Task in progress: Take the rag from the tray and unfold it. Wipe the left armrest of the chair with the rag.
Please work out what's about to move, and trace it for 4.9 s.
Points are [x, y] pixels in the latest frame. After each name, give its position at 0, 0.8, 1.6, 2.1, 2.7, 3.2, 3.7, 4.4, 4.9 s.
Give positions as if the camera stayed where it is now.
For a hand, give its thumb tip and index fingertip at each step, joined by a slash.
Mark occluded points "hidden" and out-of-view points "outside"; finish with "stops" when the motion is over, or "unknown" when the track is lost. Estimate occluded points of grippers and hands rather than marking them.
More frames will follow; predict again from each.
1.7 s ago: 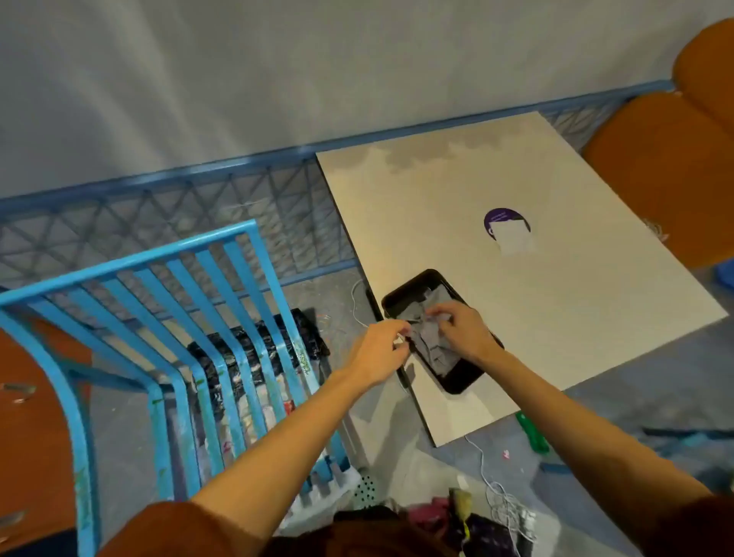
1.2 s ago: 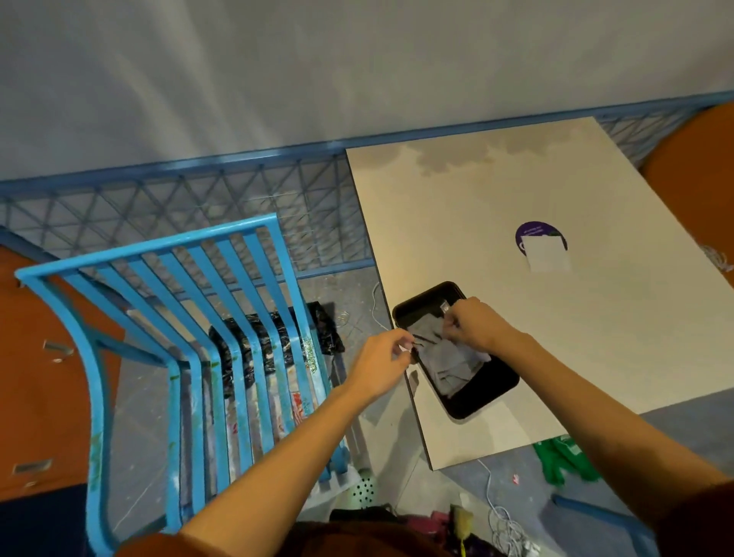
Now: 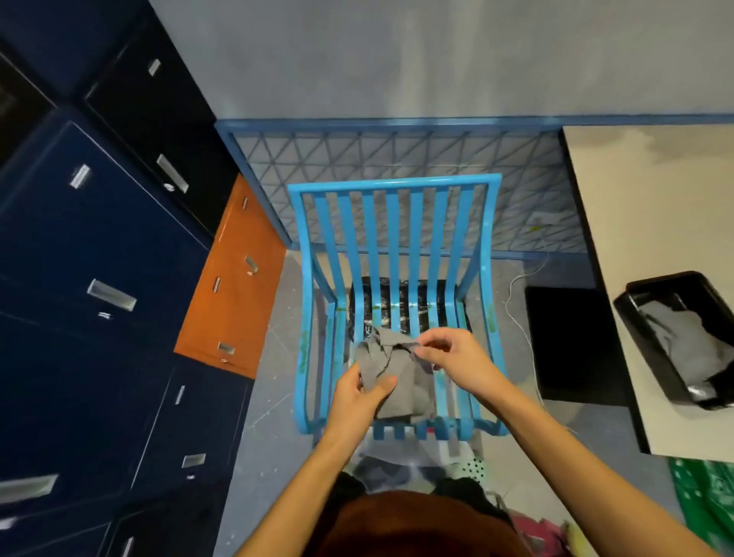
gray rag: [392, 376] [336, 372] [381, 454] [375, 456] [350, 408] [340, 422] [343, 427] [298, 400] [291, 396]
left hand: [393, 380]/[390, 361] [334, 376]/[335, 362] [369, 449]/[370, 445] [331, 432]/[341, 429] [352, 410]/[358, 403] [323, 405]/[334, 397] [325, 424]/[311, 400] [273, 426]/[274, 417] [273, 429]/[274, 422]
right hand: [417, 352]/[416, 354] [310, 339]/[325, 345] [375, 414]/[394, 433] [401, 410]/[393, 418] [352, 433]/[345, 410] [348, 408]/[346, 413] [346, 411]/[337, 407] [295, 436]/[285, 419] [280, 421]/[293, 419]

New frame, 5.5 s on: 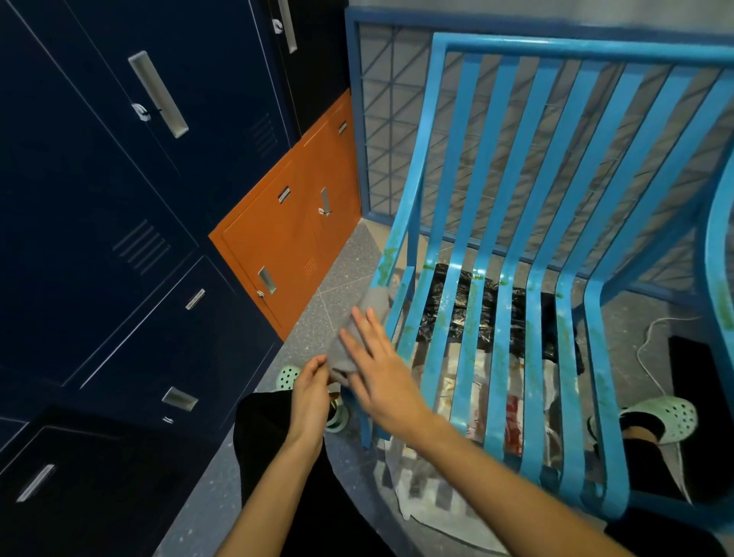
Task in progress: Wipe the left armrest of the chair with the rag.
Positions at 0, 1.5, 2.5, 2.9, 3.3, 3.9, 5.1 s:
gray rag: [358, 339] [373, 333] [382, 305] [399, 257] [396, 286] [384, 274] [394, 235]
left hand: [328, 362]/[341, 356] [374, 329]/[359, 304] [384, 309]/[366, 278] [396, 264]/[387, 228] [391, 290]/[388, 249] [347, 323]/[361, 315] [381, 278]/[378, 269]
right hand: [348, 365]/[342, 324] [385, 366]/[375, 363] [416, 392]/[431, 380] [420, 382]/[430, 377] [419, 328]/[423, 313] [375, 284]/[372, 265] [392, 241]/[394, 231]

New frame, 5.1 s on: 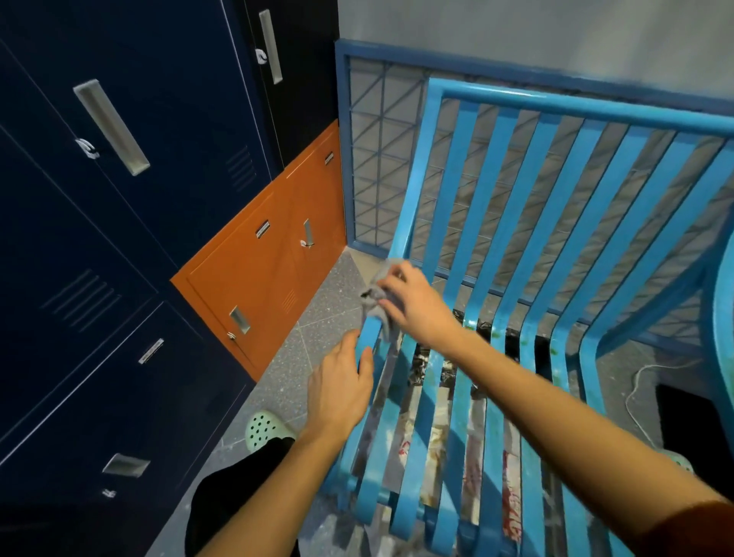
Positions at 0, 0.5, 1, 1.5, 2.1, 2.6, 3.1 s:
gray rag: [381, 293] [378, 298] [377, 300] [383, 280] [333, 423] [340, 396] [364, 344]
left hand: [365, 345]/[362, 331] [362, 344]/[361, 328] [358, 343]/[359, 330] [357, 337]/[357, 330] [303, 403]/[316, 401] [300, 369]/[313, 360] [345, 330]/[352, 322]
right hand: [379, 299]/[381, 287] [376, 296]/[378, 289] [372, 301]/[374, 295] [383, 307]/[375, 288] [327, 492]/[314, 459] [323, 429]/[320, 392] [353, 371]/[359, 326]

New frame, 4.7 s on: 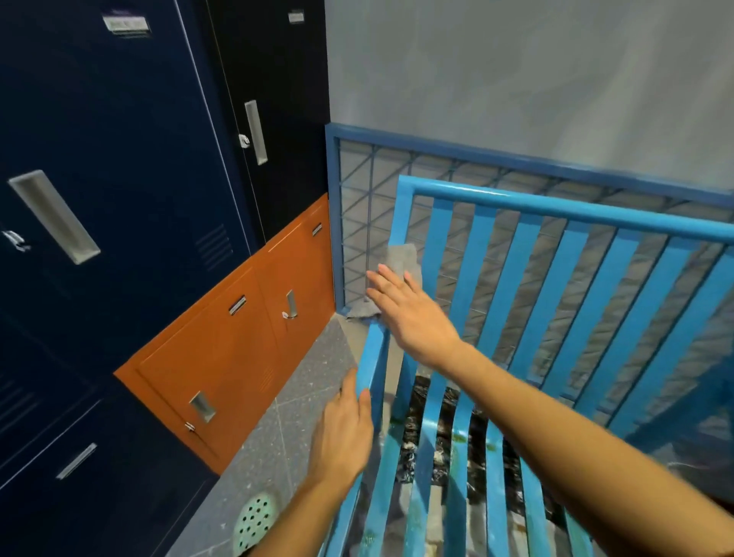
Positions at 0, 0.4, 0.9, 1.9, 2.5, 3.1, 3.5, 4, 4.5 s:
gray rag: [390, 280] [359, 380] outside outside [388, 270] [337, 433] outside [383, 310] [404, 199]
left hand: [362, 386]/[353, 363] [322, 376]/[324, 359] [273, 479]/[295, 486] [282, 456]/[304, 459] [368, 309]/[354, 285] [327, 349]/[344, 351] [306, 439]/[328, 445] [359, 324]/[362, 312] [399, 226]/[382, 197]
right hand: [384, 312]/[368, 285] [350, 417]/[338, 386] outside outside/[283, 548] [391, 285]/[382, 271] [324, 462]/[316, 438] outside [390, 335]/[367, 311] [407, 200]/[401, 157]

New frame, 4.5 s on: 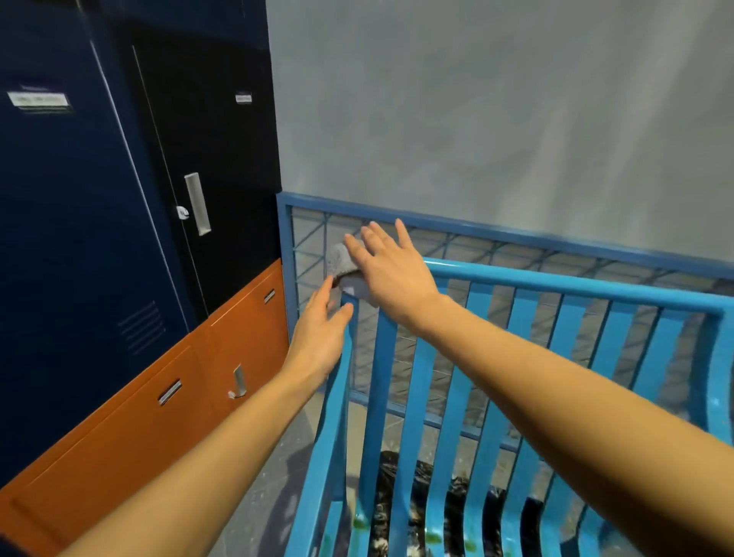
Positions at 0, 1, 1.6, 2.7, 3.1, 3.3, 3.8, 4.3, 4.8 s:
gray rag: [353, 271] outside outside outside outside outside outside [295, 545] outside
left hand: [348, 300]/[330, 270] outside outside outside outside outside outside outside outside
right hand: [356, 272]/[348, 229] outside outside outside outside outside outside [293, 547]/[295, 525] outside

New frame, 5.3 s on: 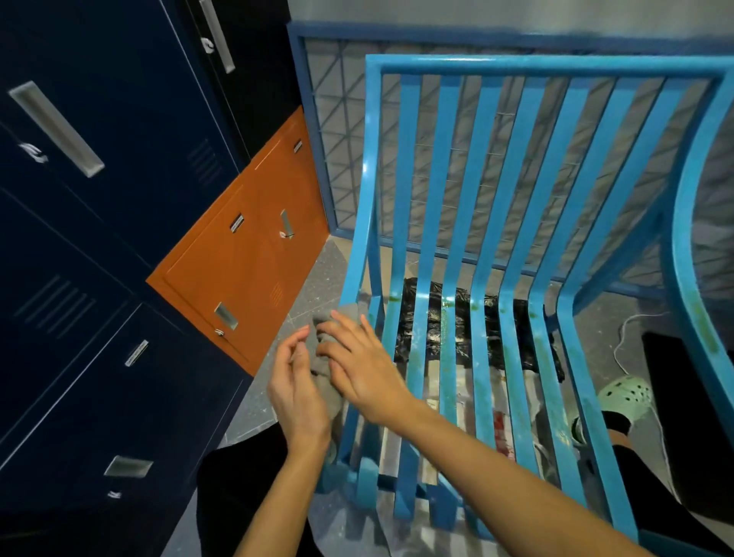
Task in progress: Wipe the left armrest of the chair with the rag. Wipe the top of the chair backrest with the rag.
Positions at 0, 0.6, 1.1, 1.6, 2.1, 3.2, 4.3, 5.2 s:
gray rag: [330, 356] [369, 144] [386, 71] [414, 59] [491, 63] [513, 80] [445, 74] [587, 75]
left hand: [299, 344]/[311, 330] [382, 197]/[359, 181] [383, 86]/[379, 72] [373, 46]/[379, 30] [415, 47]/[412, 60] [415, 18]/[403, 55] [407, 32]/[400, 49] [401, 47]/[389, 64]
right hand: [331, 357]/[321, 353] [375, 147]/[363, 134] [420, 67]/[418, 63] [382, 55]/[389, 51] [475, 63]/[475, 59] [499, 67]/[502, 61] [430, 46]/[445, 63] [579, 33]/[581, 70]

